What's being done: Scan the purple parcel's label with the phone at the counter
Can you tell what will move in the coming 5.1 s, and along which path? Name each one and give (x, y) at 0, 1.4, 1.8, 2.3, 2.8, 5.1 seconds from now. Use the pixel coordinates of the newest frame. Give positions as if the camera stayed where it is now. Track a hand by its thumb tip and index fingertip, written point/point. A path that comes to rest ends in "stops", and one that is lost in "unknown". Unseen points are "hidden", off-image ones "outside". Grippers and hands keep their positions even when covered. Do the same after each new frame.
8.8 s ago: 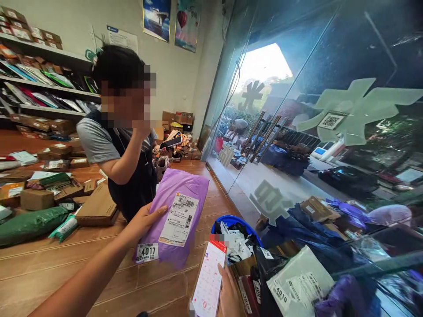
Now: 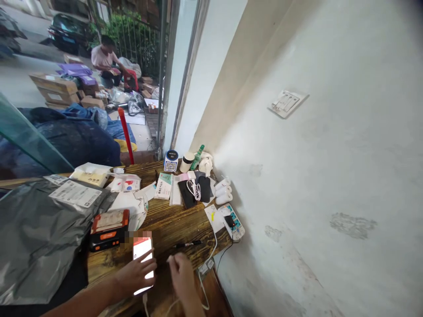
smartphone with red and white screen: (143, 262) (144, 247) stops
coiled white cable: (194, 188) (196, 183) (172, 253) (142, 307) (135, 272) hidden
left hand: (151, 278)/(154, 274) (121, 271)/(139, 258) (170, 271)/(179, 233) (146, 291)/(150, 316) (139, 283)/(143, 281) (11, 316)/(53, 303)
right hand: (170, 259)/(169, 263) (200, 188)/(201, 184) (183, 256)/(173, 250) (161, 298)/(142, 299) (137, 276)/(139, 275) outside/(82, 305)

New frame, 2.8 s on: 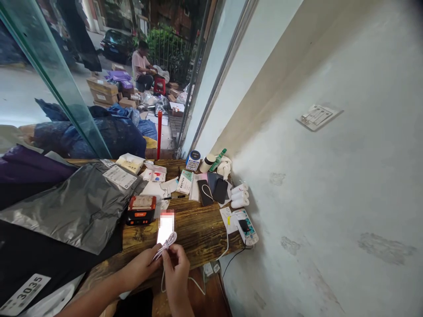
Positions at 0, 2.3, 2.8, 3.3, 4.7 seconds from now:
coiled white cable: (166, 245) hidden outside hidden hidden
phone in green case: hidden (80, 275) outside hidden hidden
left hand: (167, 255)/(168, 256) (88, 251)/(108, 252) outside unknown
right hand: (165, 250)/(165, 250) (113, 278)/(119, 264) outside outside unknown

